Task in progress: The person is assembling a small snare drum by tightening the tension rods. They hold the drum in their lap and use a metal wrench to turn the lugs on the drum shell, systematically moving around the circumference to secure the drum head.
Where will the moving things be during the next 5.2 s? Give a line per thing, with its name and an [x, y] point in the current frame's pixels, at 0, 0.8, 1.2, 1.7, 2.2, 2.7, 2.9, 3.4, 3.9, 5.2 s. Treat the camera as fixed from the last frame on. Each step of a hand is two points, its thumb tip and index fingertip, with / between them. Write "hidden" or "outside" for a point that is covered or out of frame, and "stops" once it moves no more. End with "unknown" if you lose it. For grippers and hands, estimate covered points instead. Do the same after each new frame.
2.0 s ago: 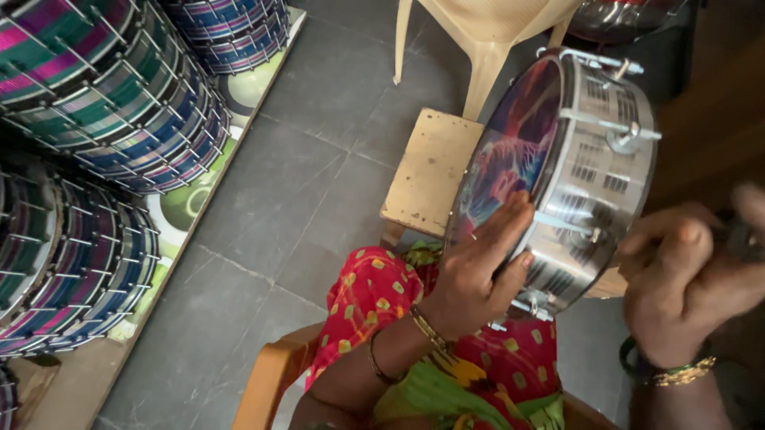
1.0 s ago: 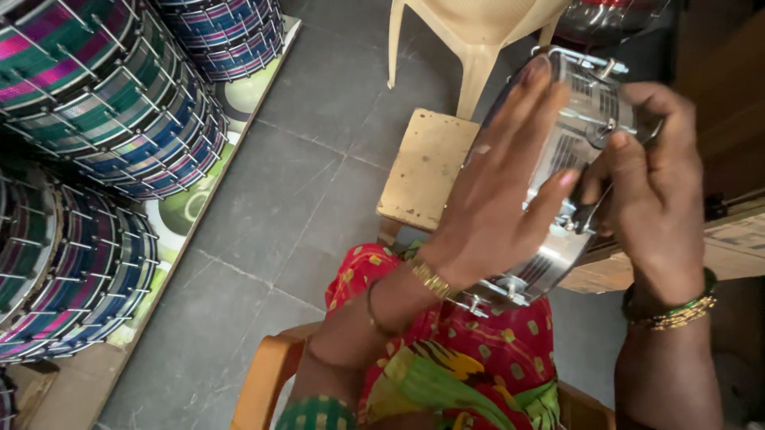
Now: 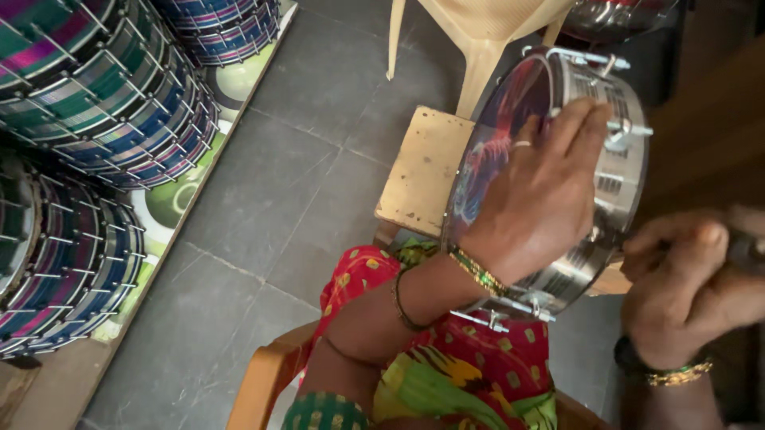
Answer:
small steel snare drum with colorful head: [547, 185] [549, 180] [550, 185] [546, 193] [550, 192] [549, 195] [550, 189] [554, 186] [556, 192] [564, 190]
metal open-ended wrench: [681, 245] [697, 226] [686, 240] [681, 207] [686, 263] [657, 215] [684, 261] [636, 293] [677, 214] [699, 207]
left hand: [576, 174]/[595, 103] [576, 151]/[599, 89] [575, 163]/[597, 98] [578, 193]/[611, 123] [588, 191]/[614, 122] [581, 208]/[620, 136] [572, 192]/[609, 123] [586, 186]/[613, 111] [592, 201]/[624, 124] [593, 191]/[634, 124]
right hand: [709, 223]/[642, 254] [713, 193]/[724, 180] [704, 205]/[718, 201] [713, 168]/[689, 179] [700, 240]/[693, 227] [672, 171]/[675, 154] [692, 224]/[695, 214] [699, 272]/[669, 269] [704, 169]/[705, 155] [739, 162]/[702, 182]

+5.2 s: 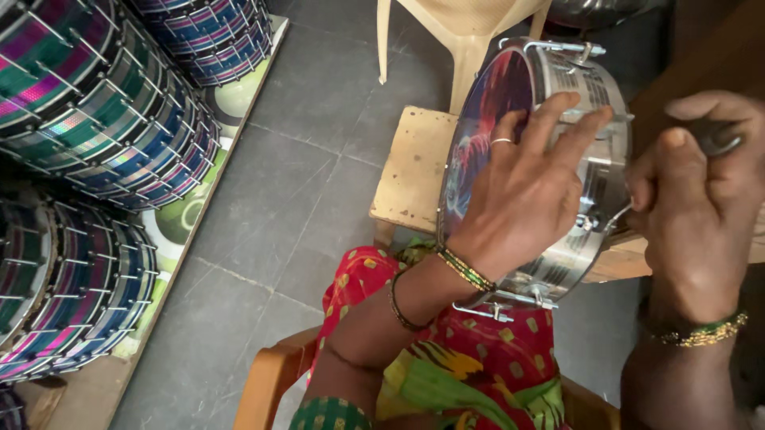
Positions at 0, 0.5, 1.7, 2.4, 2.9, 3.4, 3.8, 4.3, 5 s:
small steel snare drum with colorful head: [535, 177] [537, 172] [530, 162] [532, 162] [528, 179] [518, 202] [518, 205] [520, 188] [512, 174]
metal open-ended wrench: [663, 183] [622, 263] [628, 233] [661, 177] [630, 255] [551, 341] [551, 365] [669, 251] [672, 247]
left hand: [564, 175]/[594, 107] [560, 151]/[584, 90] [558, 138]/[584, 81] [569, 143]/[603, 82] [536, 181]/[559, 98] [506, 231]/[482, 161] [498, 236]/[474, 171] [510, 220]/[487, 160] [491, 186]/[465, 125]
right hand: [695, 135]/[666, 158] [643, 248]/[668, 242] [639, 233]/[670, 224] [677, 144]/[685, 141] [633, 240]/[657, 222] [522, 357]/[540, 365] [539, 392]/[563, 384] [715, 251]/[717, 240] [710, 247]/[701, 235]

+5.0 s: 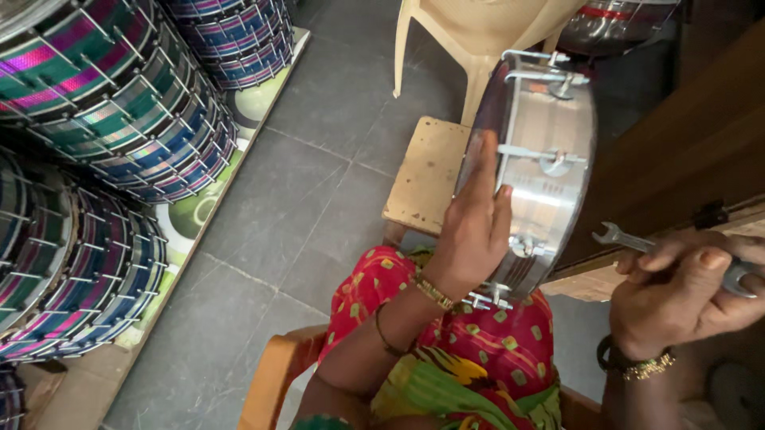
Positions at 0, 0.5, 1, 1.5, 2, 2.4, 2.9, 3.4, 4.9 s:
small steel snare drum with colorful head: [526, 179] [518, 198] [525, 208] [530, 205] [534, 197] [532, 200] [526, 205] [530, 199] [535, 198]
metal open-ended wrench: [675, 256] [615, 261] [661, 219] [650, 303] [617, 314] [638, 334] [628, 214] [634, 311] [657, 264]
left hand: [505, 189]/[484, 131] [497, 246]/[481, 187] [506, 271]/[503, 211] [512, 277]/[506, 218] [521, 276]/[512, 217] [523, 281]/[517, 218] [517, 279]/[511, 218] [520, 277]/[514, 216] [522, 272]/[514, 211]
right hand: [712, 256]/[704, 245] [630, 254]/[657, 241] [707, 184]/[669, 212] [676, 301]/[689, 298] [601, 326]/[608, 321] [601, 357]/[614, 352] [646, 190]/[640, 185] [670, 288]/[666, 280] [681, 253]/[659, 254]

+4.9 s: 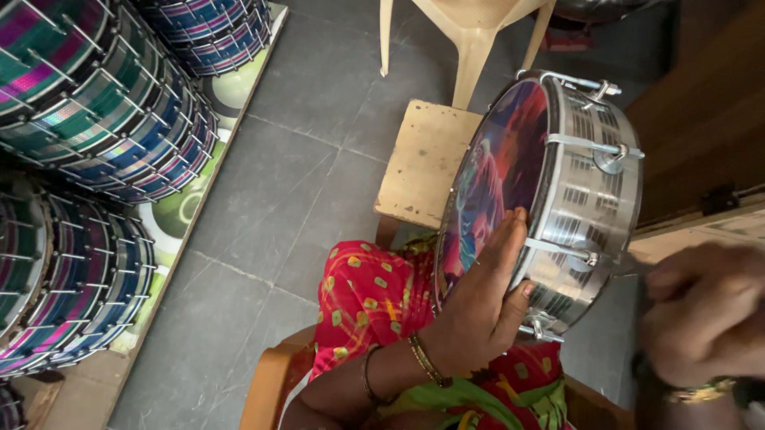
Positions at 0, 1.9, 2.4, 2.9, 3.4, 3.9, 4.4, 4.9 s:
small steel snare drum with colorful head: [541, 205] [545, 211] [542, 206] [546, 207] [540, 208] [545, 203] [547, 215] [553, 229]
metal open-ended wrench: [675, 275] [674, 290] [692, 256] [678, 225] [674, 276] [676, 210] [672, 185] [683, 186]
left hand: [527, 287]/[518, 221] [531, 306]/[521, 238] [536, 287]/[526, 217] [540, 293]/[529, 225] [538, 287]/[527, 218] [542, 285]/[530, 219] [544, 272]/[533, 204] [622, 193]/[589, 93]
right hand: [704, 264]/[677, 262] [678, 259]/[656, 279] [740, 221]/[691, 248] [701, 191]/[683, 191] [708, 265]/[667, 264] [703, 162]/[686, 152] [685, 122]/[686, 107] [697, 134]/[706, 110]

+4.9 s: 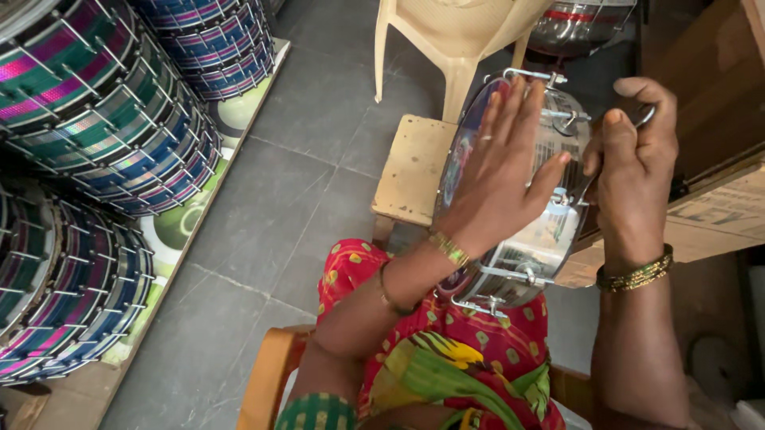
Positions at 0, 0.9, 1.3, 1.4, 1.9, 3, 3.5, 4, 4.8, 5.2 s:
small steel snare drum with colorful head: [514, 191] [498, 192] [468, 219] [468, 222] [476, 214] [488, 159] [500, 160] [502, 159] [494, 169] [498, 174]
metal open-ended wrench: [612, 155] [590, 219] hidden hidden hidden hidden [661, 201] [594, 221] [592, 237] [596, 178]
left hand: [563, 158]/[530, 82] [488, 158]/[490, 102] [435, 178]/[429, 125] [430, 185]/[423, 133] [425, 203]/[417, 145] [472, 185]/[469, 127] [503, 181]/[498, 126] [512, 190]/[508, 130] [498, 207]/[500, 150] [500, 211]/[506, 149]
right hand: [616, 114]/[620, 96] [616, 203]/[600, 197] [517, 223]/[505, 217] [510, 222]/[501, 215] [510, 212]/[502, 212] [575, 154]/[579, 165] [693, 194]/[652, 198] [616, 220]/[613, 209] [619, 219]/[615, 211] [611, 141]/[605, 134]

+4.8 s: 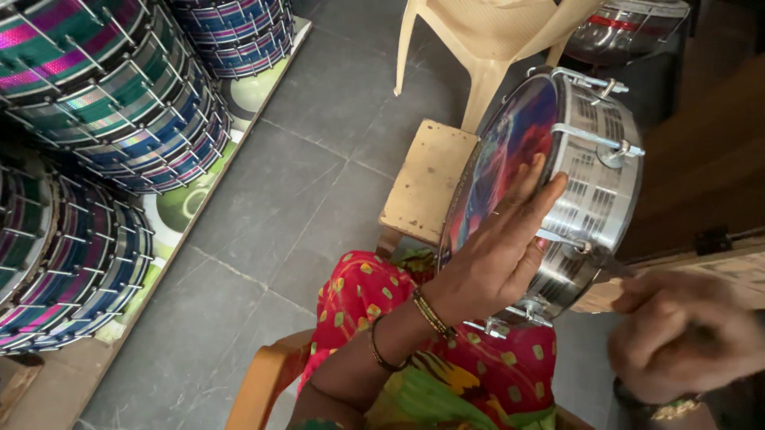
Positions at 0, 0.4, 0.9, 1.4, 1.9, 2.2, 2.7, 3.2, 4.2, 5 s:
metal open-ended wrench: [651, 293] [660, 223] [635, 290] [672, 211] [668, 236] [679, 209] [666, 247] [647, 284] [634, 303] [655, 300]
right hand: [688, 278]/[683, 267] [686, 183]/[678, 174] [647, 283]/[647, 277] [702, 169]/[704, 158] [678, 209]/[681, 197] [711, 169]/[698, 154] [679, 218]/[687, 204] [662, 271]/[656, 265] [638, 269]/[663, 279] [673, 273]/[693, 257]

